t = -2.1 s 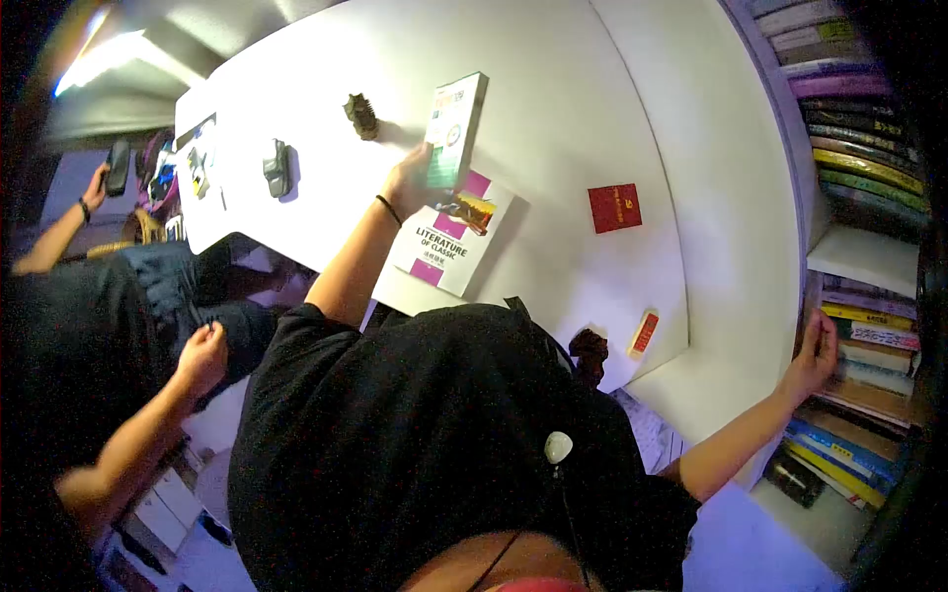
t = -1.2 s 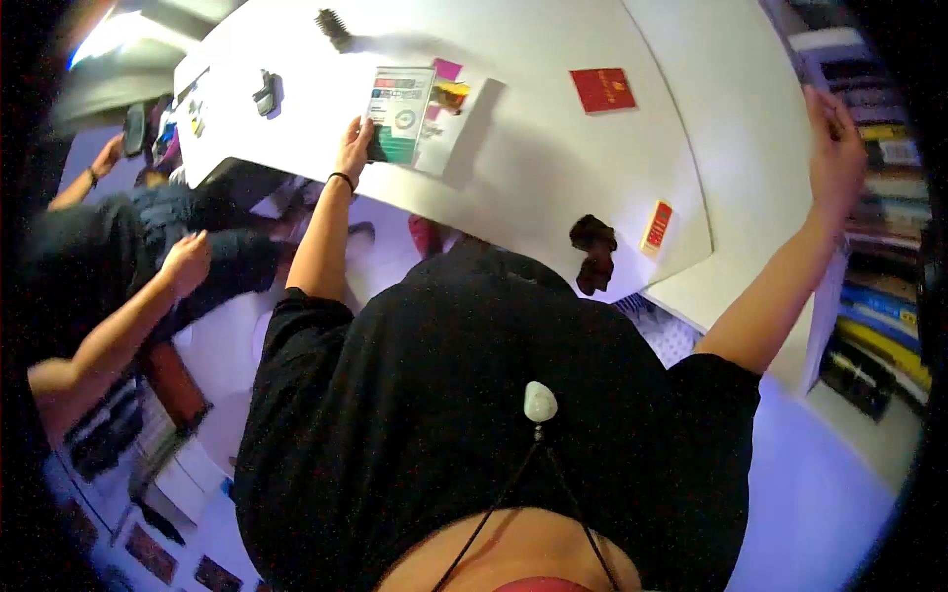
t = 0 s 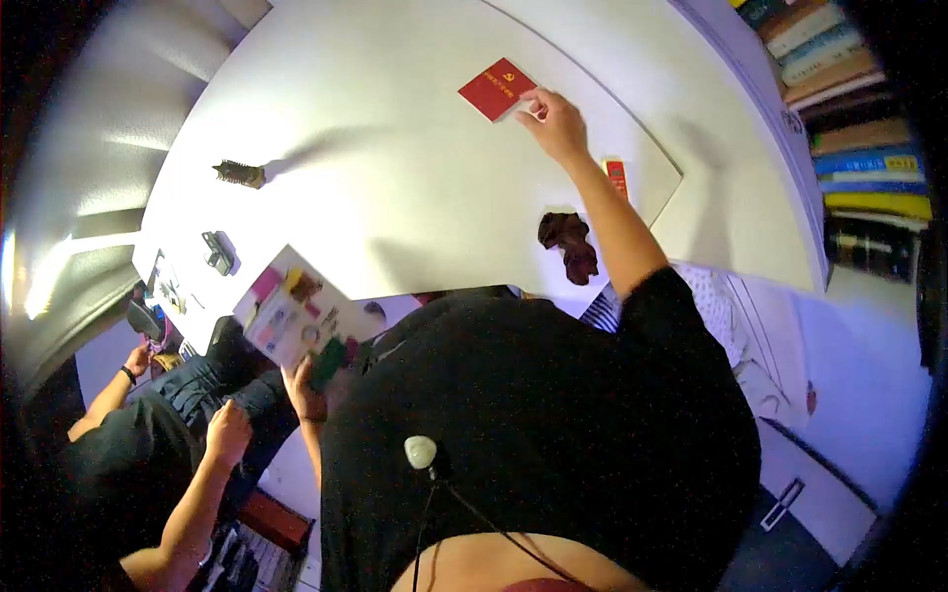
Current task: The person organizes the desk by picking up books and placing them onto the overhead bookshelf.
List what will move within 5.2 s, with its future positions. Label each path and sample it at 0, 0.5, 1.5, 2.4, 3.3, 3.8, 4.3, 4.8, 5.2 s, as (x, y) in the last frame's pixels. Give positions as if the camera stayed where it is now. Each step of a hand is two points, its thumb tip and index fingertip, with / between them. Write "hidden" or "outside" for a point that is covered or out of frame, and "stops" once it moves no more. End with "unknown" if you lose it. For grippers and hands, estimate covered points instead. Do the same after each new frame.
white and green paperback book: (301, 337) (363, 464) (430, 504) (449, 479) (426, 505) (427, 488) (456, 528) (464, 557) (458, 554)
white and magenta Literature of Classic book: (308, 308) (354, 440) (428, 482) (439, 459) (417, 512) (417, 506) (437, 527) (448, 551) (444, 547)
red booklet with gold emblem: (496, 89) (495, 90) (310, 189) (295, 298) (380, 516) (423, 501) (454, 538) (456, 566) (447, 562)
left hand: (311, 361)/(303, 345) (230, 406)/(235, 414) (443, 493)/(441, 493) (465, 472)/(465, 472) (432, 488)/(434, 491) (429, 489)/(431, 489) (462, 531)/(463, 530) (470, 563)/(468, 560) (464, 549)/(457, 563)
right hand: (518, 113)/(527, 100) (512, 96)/(545, 80) (309, 222)/(311, 161) (314, 311)/(300, 301) (371, 504)/(359, 512) (405, 490)/(396, 504) (325, 385)/(325, 383) (352, 397)/(350, 392) (373, 439)/(369, 432)

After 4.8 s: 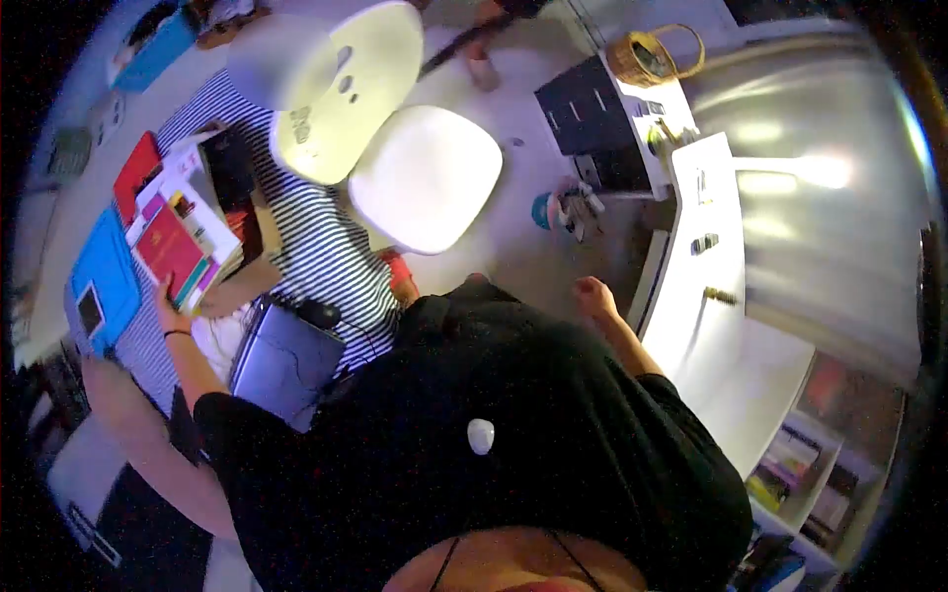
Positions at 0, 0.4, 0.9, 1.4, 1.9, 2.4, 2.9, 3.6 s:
white and green paperback book: (188, 277) (175, 242) (177, 234) (176, 243) (176, 243) hidden hidden hidden
white and magenta Literature of Classic book: (195, 234) (188, 209) (188, 201) (185, 215) (185, 215) hidden hidden hidden
red booklet with gold emblem: (167, 249) (164, 211) (159, 202) (164, 212) (164, 212) hidden hidden hidden
left hand: (167, 279)/(170, 270) (176, 249)/(153, 226) (179, 243)/(161, 222) (359, 352)/(349, 335) (459, 315)/(455, 301) (582, 258)/(580, 259) (610, 244)/(612, 246) (635, 335)/(635, 331)
right hand: (579, 286)/(578, 282) (548, 295)/(548, 288) (565, 301)/(564, 302) (584, 332)/(587, 339) (605, 365)/(601, 375) (624, 398)/(617, 401) (597, 448)/(584, 447) (604, 482)/(612, 487)

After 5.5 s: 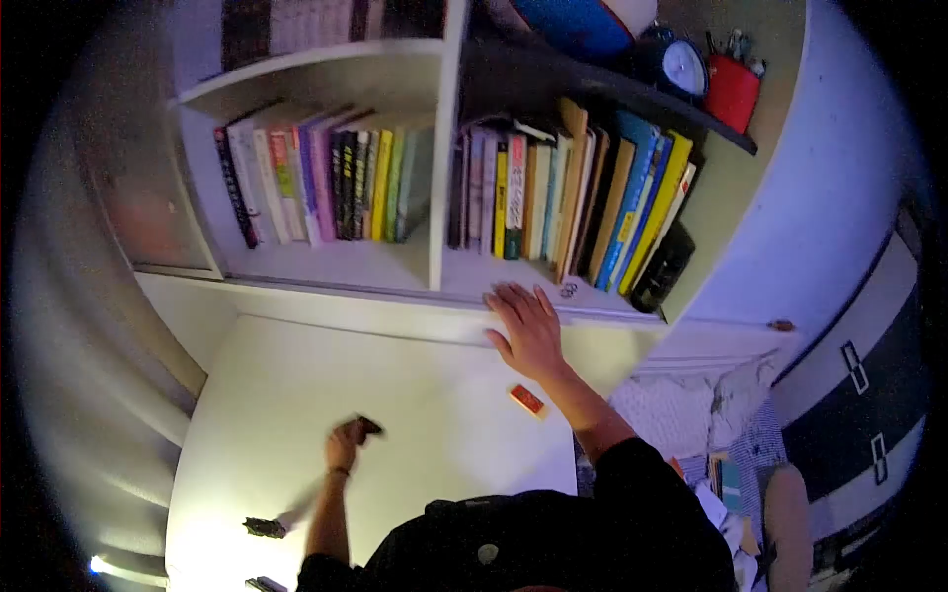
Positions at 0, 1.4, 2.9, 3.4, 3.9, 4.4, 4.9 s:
dark brown cloth: (363, 429) (416, 473) stops
left hand: (360, 426)/(356, 425) (433, 564)/(424, 556) outside unknown
right hand: (490, 329)/(493, 298) (492, 336)/(491, 305) (505, 385)/(514, 347) (507, 380)/(515, 340) (522, 369)/(515, 343) (522, 343)/(508, 326) (520, 324)/(500, 310)

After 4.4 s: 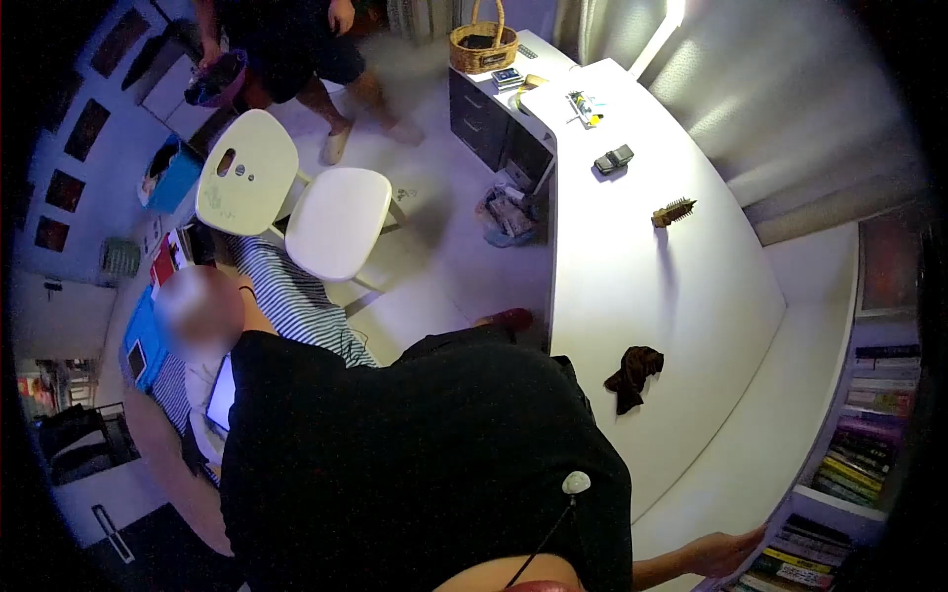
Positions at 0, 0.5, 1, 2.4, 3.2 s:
left hand: (225, 292)/(199, 292) (460, 128)/(452, 114) (543, 148)/(532, 154) (658, 290)/(653, 284) (818, 424)/(827, 413)

